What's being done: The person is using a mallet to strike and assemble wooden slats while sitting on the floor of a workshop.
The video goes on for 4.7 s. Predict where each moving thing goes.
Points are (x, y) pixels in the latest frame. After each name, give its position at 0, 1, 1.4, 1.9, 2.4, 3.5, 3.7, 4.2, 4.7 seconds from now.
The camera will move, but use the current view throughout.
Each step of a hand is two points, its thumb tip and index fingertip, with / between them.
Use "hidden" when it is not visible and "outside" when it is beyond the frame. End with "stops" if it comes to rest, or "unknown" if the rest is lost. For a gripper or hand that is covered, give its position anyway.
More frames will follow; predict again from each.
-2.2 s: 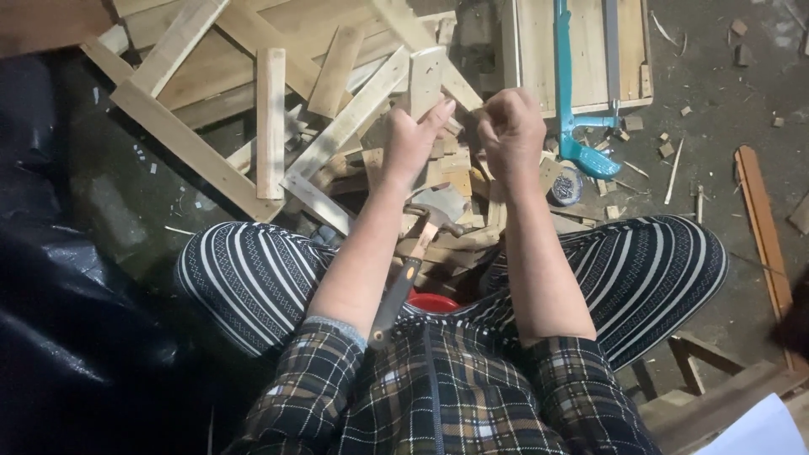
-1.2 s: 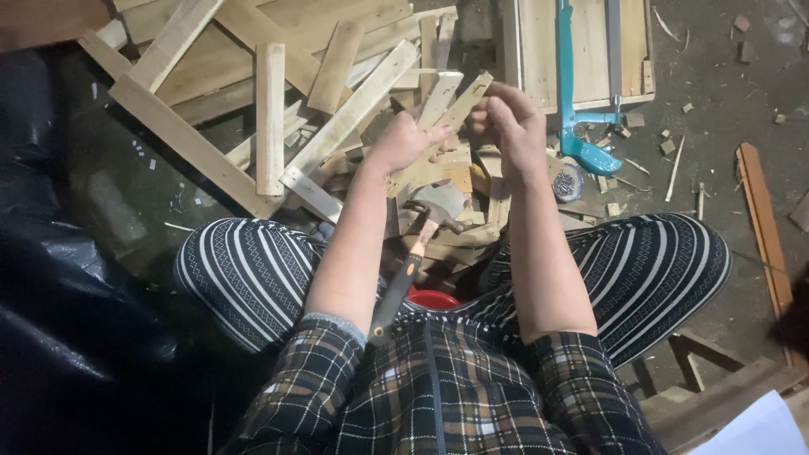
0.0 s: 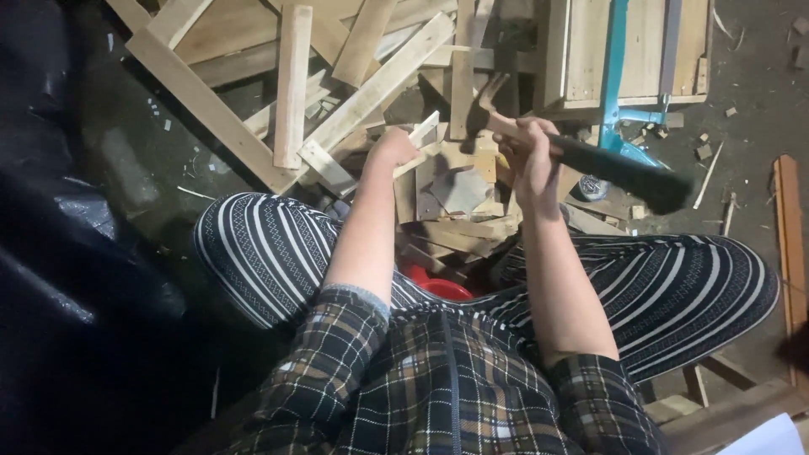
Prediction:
claw hammer with black grip: (562, 149) (541, 143) (529, 144) (552, 138) (536, 140) (615, 126) (636, 112) (650, 111) (656, 119)
short pale wooden slat: (415, 139) (415, 137) (415, 139) (416, 138) (417, 144) (433, 134) (442, 134) (453, 144) (455, 148)
thin wooden slat with nails: (415, 161) (419, 161) (419, 162) (420, 163) (417, 167) (444, 123) (454, 121) (466, 134) (467, 137)
left hand: (419, 155)/(405, 150) (412, 153)/(406, 151) (414, 157)/(404, 155) (415, 156)/(405, 155) (412, 158)/(406, 160) (452, 113)/(462, 114) (465, 119)/(464, 111) (469, 121)/(465, 121) (466, 127)/(470, 123)
right hand: (534, 118)/(526, 115) (518, 114)/(514, 111) (502, 118)/(499, 118) (533, 102)/(526, 101) (519, 108)/(516, 110) (566, 96)/(557, 90) (595, 98)/(556, 125) (602, 101)/(555, 126) (620, 99)/(567, 122)

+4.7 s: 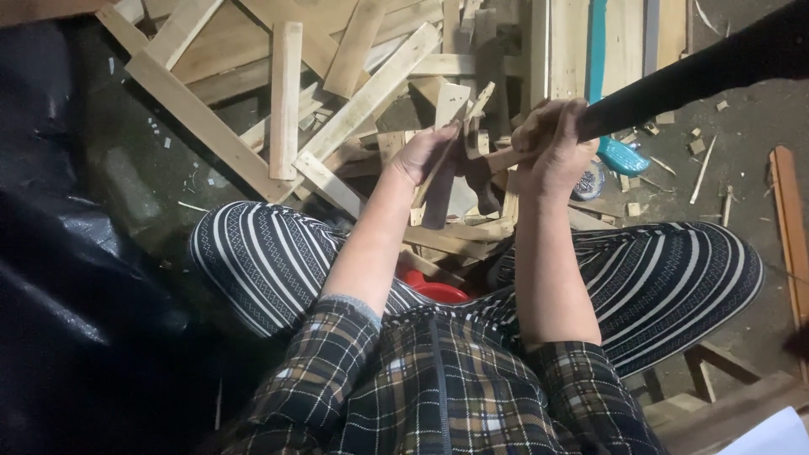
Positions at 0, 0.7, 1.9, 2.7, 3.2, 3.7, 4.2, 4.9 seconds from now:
claw hammer with black grip: (607, 116) (615, 125) (618, 116) (496, 144) (483, 138) (465, 137) (464, 143) (508, 142)
short pale wooden slat: (444, 154) (450, 142) (465, 139) (413, 154) (412, 148) (414, 150) (410, 157) (411, 141)
thin wooden slat with nails: (455, 143) (459, 152) (474, 144) (407, 142) (408, 131) (409, 134) (408, 137) (420, 140)
left hand: (453, 133)/(457, 130) (472, 151)/(469, 147) (489, 136)/(484, 136) (409, 150)/(405, 138) (406, 148)/(405, 144) (413, 144)/(407, 148) (415, 154)/(410, 156) (430, 123)/(421, 138)
right hand: (589, 100)/(543, 124) (624, 103)/(576, 120) (607, 92)/(576, 122) (484, 132)/(482, 134) (471, 131)/(471, 128) (449, 140)/(452, 138) (449, 145)/(450, 145) (488, 119)/(483, 113)

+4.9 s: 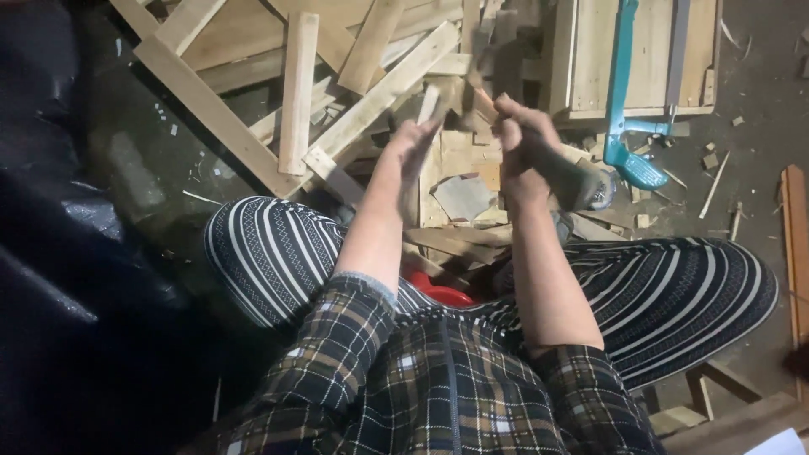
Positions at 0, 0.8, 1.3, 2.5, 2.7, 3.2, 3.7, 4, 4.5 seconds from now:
claw hammer with black grip: (525, 139) (626, 147) (601, 142) (569, 133) (570, 140) (560, 139) (560, 139) (619, 146) (653, 173)
short pale wooden slat: (420, 136) (449, 150) (447, 141) (472, 130) (480, 117) (483, 117) (487, 130) (476, 122) (471, 142)
thin wooden slat with nails: (429, 136) (465, 139) (460, 132) (498, 131) (493, 122) (497, 124) (509, 127) (489, 129) (484, 145)
left hand: (440, 119)/(430, 134) (467, 131)/(479, 121) (463, 119)/(473, 123) (508, 151)/(504, 115) (494, 126)/(497, 125) (498, 127)/(497, 130) (516, 135)/(504, 141) (498, 131)/(495, 128) (486, 153)/(497, 131)
right hand: (506, 114)/(500, 108) (686, 140)/(628, 123) (596, 108)/(591, 107) (559, 103)/(572, 90) (568, 95)/(577, 83) (549, 108)/(553, 100) (557, 111)/(550, 114) (644, 101)/(627, 113) (668, 151)/(644, 144)

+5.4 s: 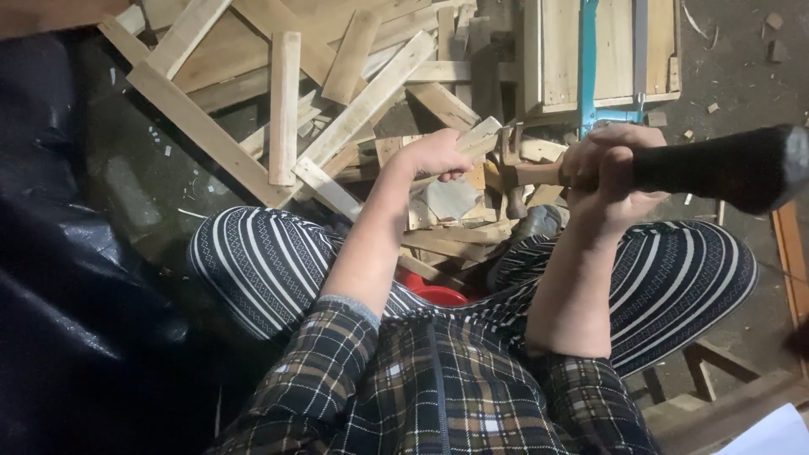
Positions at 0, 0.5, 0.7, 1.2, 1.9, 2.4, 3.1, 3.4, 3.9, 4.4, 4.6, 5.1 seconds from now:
claw hammer with black grip: (626, 171) (629, 172) (628, 175) (637, 176) (639, 170) (643, 174) (644, 185) (644, 179) (636, 178) (624, 173) (620, 172) (536, 142)
short pale wooden slat: (458, 152) (458, 154) (455, 161) (470, 162) (459, 164) (463, 170) (473, 181) (461, 169) (435, 140) (456, 140) (455, 138) (443, 127)
thin wooden slat with nails: (465, 157) (455, 169) (465, 167) (485, 156) (480, 161) (485, 160) (499, 140) (486, 125) (447, 102) (451, 96) stops
left hand: (467, 169)/(465, 167) (470, 170)/(469, 172) (487, 153)/(479, 166) (495, 131)/(504, 121) (487, 142)/(491, 145) (493, 146)/(493, 157) (496, 138)/(505, 164) (481, 123)/(487, 151) (460, 111)/(447, 109) (472, 141)/(483, 124) (468, 144)/(480, 126) (466, 129)/(469, 110)
right hand: (619, 158)/(603, 140) (642, 159)/(626, 153) (661, 160)/(639, 158) (669, 163)/(646, 161) (698, 143)/(674, 152) (695, 165)/(675, 161) (698, 173)/(682, 167) (715, 174)/(689, 169) (708, 165)/(675, 162) (700, 159)/(665, 160) (687, 157)/(655, 161) (514, 129)/(509, 120)

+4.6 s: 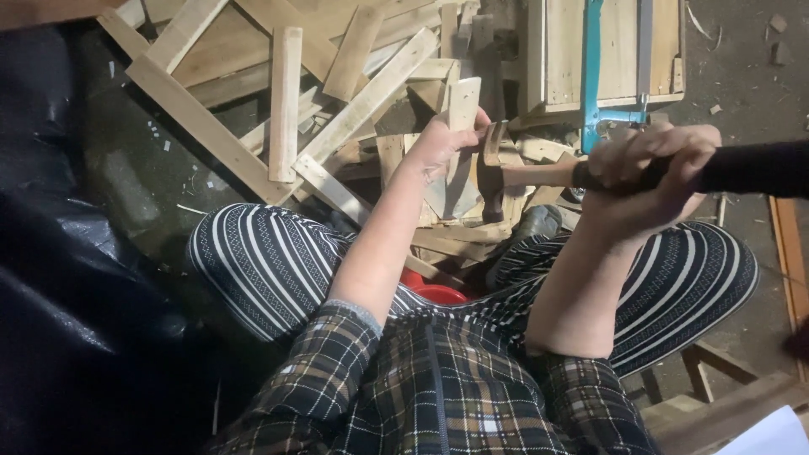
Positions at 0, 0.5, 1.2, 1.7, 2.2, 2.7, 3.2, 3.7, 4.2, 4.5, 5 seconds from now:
claw hammer with black grip: (626, 172) (540, 141) (594, 156) (648, 194) (684, 183) (635, 173) (640, 167) (670, 177) (677, 192) (675, 181) (677, 191)
short pale wooden slat: (459, 136) (447, 125) (456, 136) (461, 153) (469, 158) (469, 159) (473, 142) (502, 151) (510, 155) (504, 159) (518, 167)
left hand: (472, 142)/(484, 125) (469, 128)/(473, 109) (483, 118)/(480, 108) (467, 121)/(468, 114) (491, 135)/(497, 121) (479, 156)/(490, 120) (483, 152)/(485, 134) (502, 139)/(516, 172) (512, 144)/(521, 175) (502, 154)/(509, 183) (499, 152)/(551, 190)
right hand: (694, 157)/(661, 161) (519, 128)/(513, 119) (595, 126)/(607, 123) (658, 173)/(666, 166) (773, 154)/(742, 135) (673, 154)/(636, 146) (719, 154)/(689, 153) (752, 173)/(728, 158) (717, 177)/(691, 175) (808, 171)/(757, 172) outside/(773, 195)

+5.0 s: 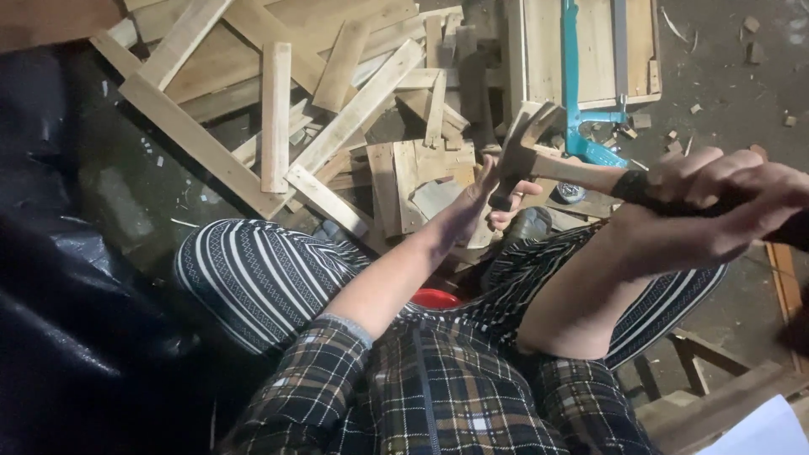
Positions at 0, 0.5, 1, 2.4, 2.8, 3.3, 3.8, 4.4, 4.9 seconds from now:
claw hammer with black grip: (651, 190) (636, 213) (615, 201) (454, 172) (407, 201) (422, 193) (438, 194) (345, 120) (298, 170)
short pale wooden slat: (503, 171) (495, 140) (380, 115) hidden hidden (367, 137) stops
left hand: (485, 157)/(538, 192) (476, 130)/(522, 176) (472, 137)/(483, 131) (348, 92)/(354, 106) (387, 99)/(393, 104) (439, 122)/(441, 136) (470, 145)/(463, 153) (381, 81)/(374, 100) (339, 148)/(320, 136)
right hand: (792, 196)/(740, 192) (754, 244)/(703, 229) (729, 207)/(679, 205) (435, 153)/(460, 134) (384, 193)/(396, 162) (441, 137)/(454, 126) (559, 176)/(558, 179) (423, 185)/(438, 150) (441, 161)/(467, 135)

